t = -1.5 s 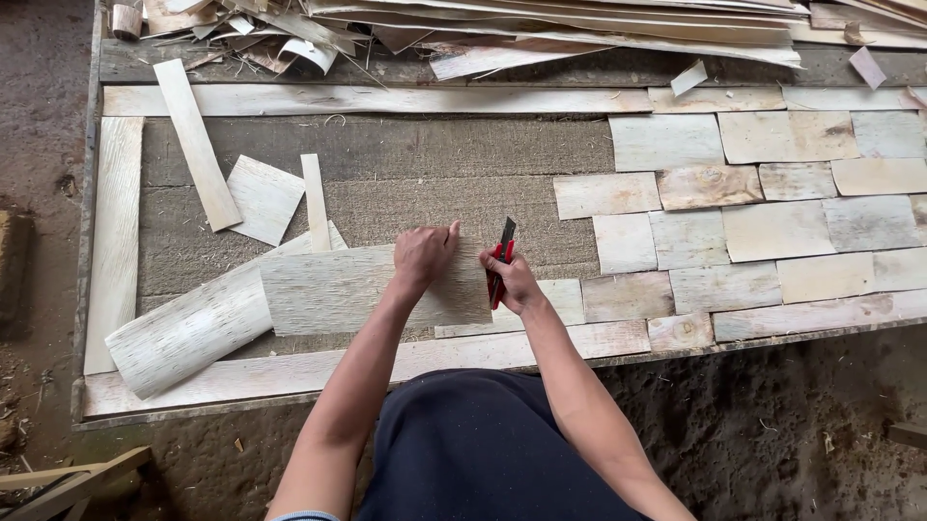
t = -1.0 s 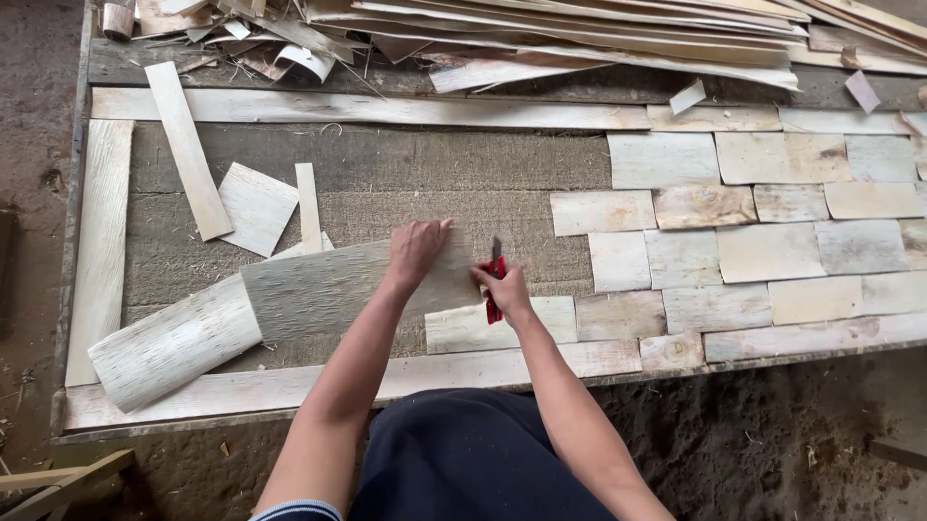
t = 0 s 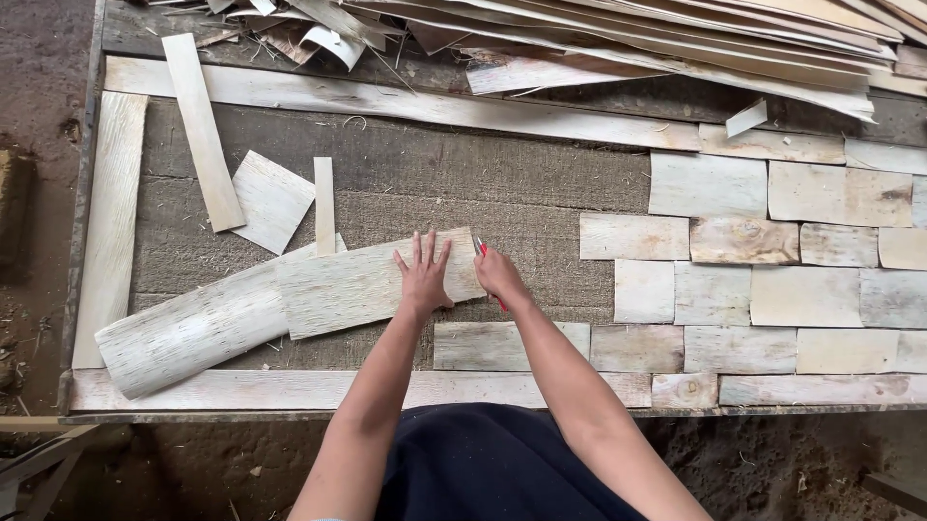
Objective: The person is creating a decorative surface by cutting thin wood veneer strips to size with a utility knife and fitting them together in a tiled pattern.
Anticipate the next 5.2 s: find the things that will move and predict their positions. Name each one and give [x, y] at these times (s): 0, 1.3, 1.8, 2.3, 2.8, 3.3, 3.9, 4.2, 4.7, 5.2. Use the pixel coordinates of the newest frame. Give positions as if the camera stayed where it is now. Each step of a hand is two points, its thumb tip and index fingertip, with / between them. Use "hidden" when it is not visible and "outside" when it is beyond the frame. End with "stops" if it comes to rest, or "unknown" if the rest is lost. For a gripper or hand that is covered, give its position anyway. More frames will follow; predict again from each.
red utility knife: [488, 269] [477, 246] [475, 245] [472, 243] [472, 247] [474, 256] [476, 267] [477, 271] [478, 277] [482, 290]
right hand: [478, 261]/[482, 271] [469, 249]/[475, 256] [468, 249]/[474, 256] [467, 250]/[476, 253] [466, 257]/[471, 261] [465, 267]/[475, 267] [462, 279]/[476, 278] [466, 282]/[477, 282] [471, 289]/[481, 289] [479, 302]/[482, 302]

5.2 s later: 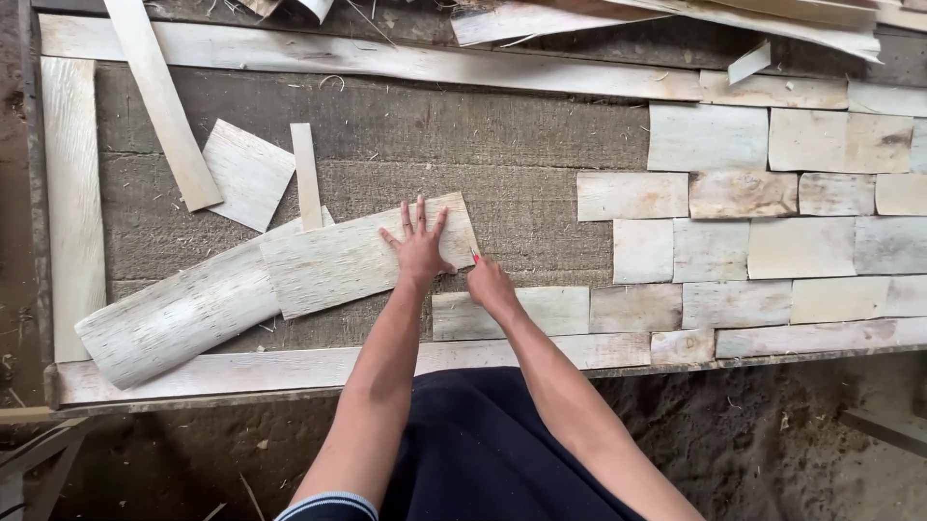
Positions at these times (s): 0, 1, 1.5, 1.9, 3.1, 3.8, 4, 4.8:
red utility knife: [478, 262] [484, 280] [497, 289] [524, 311] [593, 296] [596, 275] [600, 279] [602, 280]
wide speckled veneer piece: [369, 256] [370, 260] [370, 256] [378, 254] [449, 299] [468, 302] [468, 304] [469, 311]
left hand: [454, 274]/[446, 209] [455, 274]/[440, 205] [445, 218]/[443, 206] [437, 200]/[439, 194] [524, 232]/[514, 226] [552, 253]/[542, 250] [553, 253]/[544, 249] [560, 263]/[547, 260]
right hand: [475, 274]/[478, 274] [477, 287]/[482, 293] [482, 282]/[479, 288] [500, 318]/[504, 318] [563, 295]/[562, 292] [568, 269]/[569, 267] stops

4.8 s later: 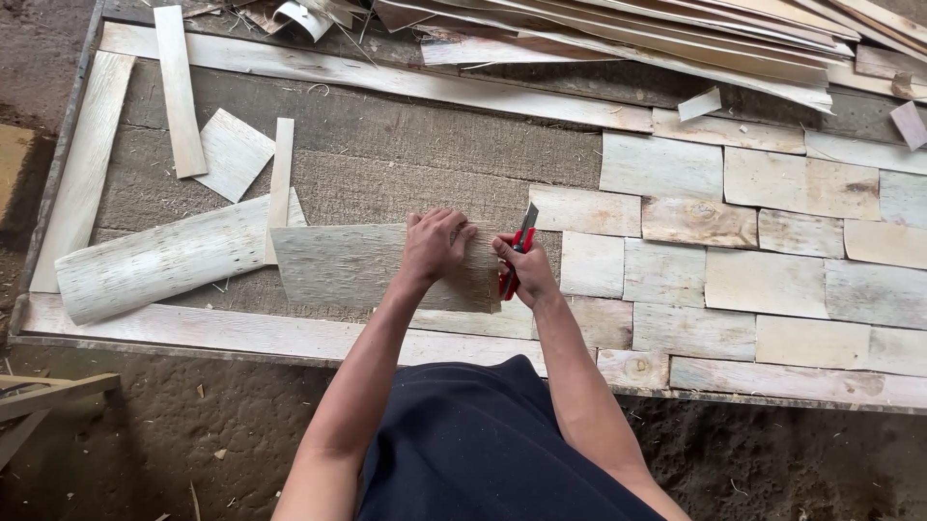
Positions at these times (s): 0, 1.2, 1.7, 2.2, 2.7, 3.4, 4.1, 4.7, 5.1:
red utility knife: [517, 253] [518, 249] [516, 249] [511, 252] [507, 254] [499, 252] [499, 262] [498, 267] [521, 259]
wide speckled veneer piece: [385, 266] [394, 271] [390, 273] [389, 268] [389, 272] [393, 263] [381, 255] [376, 239] [389, 246]
left hand: [475, 230]/[465, 228] [482, 234]/[473, 242] [478, 236]/[472, 244] [475, 225]/[472, 233] [471, 225]/[466, 233] [466, 214]/[463, 227] [450, 202]/[450, 214] [454, 202]/[445, 205] [453, 241]/[463, 242]
right hand: [490, 239]/[493, 238] [493, 236]/[494, 238] [490, 234]/[489, 237] [483, 243]/[484, 243] [482, 245]/[485, 247] [477, 248]/[480, 251] [470, 261]/[474, 257] [472, 268]/[472, 262] [496, 232]/[504, 231]

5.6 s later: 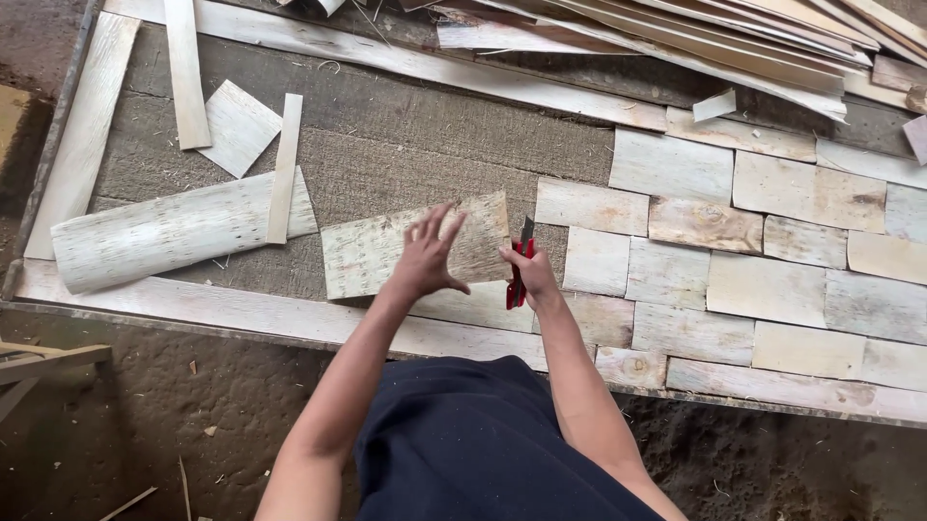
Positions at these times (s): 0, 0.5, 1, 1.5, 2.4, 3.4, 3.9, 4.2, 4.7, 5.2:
red utility knife: [520, 263] [510, 251] [493, 197] [485, 191] [471, 191] [470, 190] [471, 197] [475, 202] stops
wide speckled veneer piece: [417, 246] [394, 244] [374, 194] [375, 194] [374, 194] [374, 195] [374, 196] [375, 196] [372, 190] [374, 187]
left hand: [470, 298]/[466, 214] [452, 286]/[460, 202] [430, 223]/[436, 156] [433, 205]/[437, 169] [434, 208]/[438, 173] [434, 207]/[437, 173] [434, 211]/[437, 174] [435, 210]/[436, 174] [442, 204]/[435, 168] [441, 202]/[435, 167]
right hand: [498, 248]/[503, 243] [489, 237]/[496, 233] [472, 189]/[474, 184] [468, 189]/[468, 185] [464, 194]/[468, 206] [462, 198]/[467, 211] [465, 201]/[469, 218] [466, 202]/[471, 220] [464, 211]/[469, 226] [467, 211]/[469, 226]

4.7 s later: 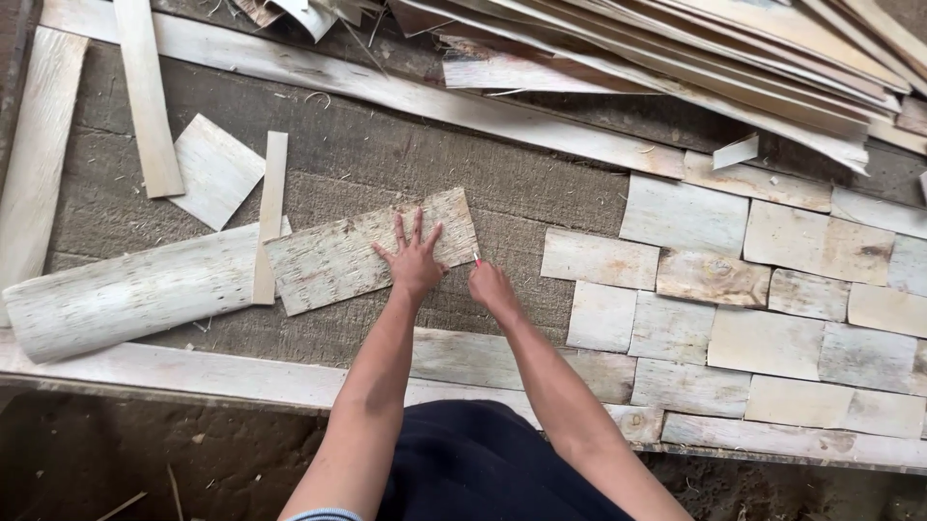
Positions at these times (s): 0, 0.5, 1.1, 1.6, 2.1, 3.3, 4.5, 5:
red utility knife: [479, 268] [482, 275] [488, 285] [478, 256] [478, 256] [512, 290] [508, 335] [507, 340]
wide speckled veneer piece: [372, 252] [374, 249] [373, 249] [372, 250] [373, 249] [391, 259] [381, 329] [376, 339]
left hand: [447, 268]/[441, 227] [446, 265]/[440, 226] [446, 266]/[441, 226] [445, 266]/[441, 225] [446, 268]/[442, 227] [457, 297]/[456, 218] [441, 284]/[433, 259] [436, 286]/[429, 262]
right hand: [471, 277]/[475, 286] [475, 284]/[476, 292] [482, 277]/[482, 290] [470, 255]/[470, 266] [466, 265]/[470, 276] [499, 269]/[502, 280] [492, 314]/[499, 320] [490, 316]/[498, 322]

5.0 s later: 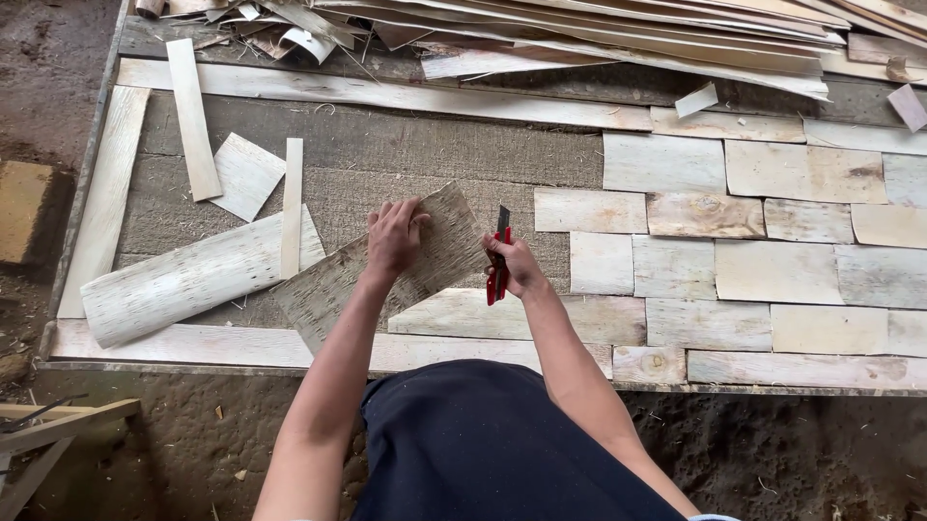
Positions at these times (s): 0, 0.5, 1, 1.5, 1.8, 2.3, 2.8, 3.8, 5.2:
red utility knife: [498, 256] [492, 262] [506, 243] [508, 196] [467, 210] [437, 189] [436, 191] [443, 205] [517, 170]
wide speckled veneer piece: [381, 269] [398, 265] [355, 278] [356, 252] [357, 235] [355, 235] [354, 237] [358, 237] [362, 238]
small veneer sliver: hidden hidden [488, 227] [508, 171] [510, 179] stops
left hand: [429, 218]/[420, 200] [425, 214]/[419, 197] [419, 228]/[417, 213] [416, 208]/[415, 197] [423, 220]/[413, 189] [423, 233]/[412, 192] [421, 230]/[412, 192] [426, 233]/[414, 193] [455, 201]/[446, 184]
right hand: [478, 235]/[488, 242] [477, 239]/[483, 246] [486, 233]/[490, 235] [484, 195]/[493, 186] [453, 208]/[462, 209] [423, 198]/[438, 201] [426, 198]/[439, 200] [433, 221]/[445, 222] [501, 176]/[514, 179]

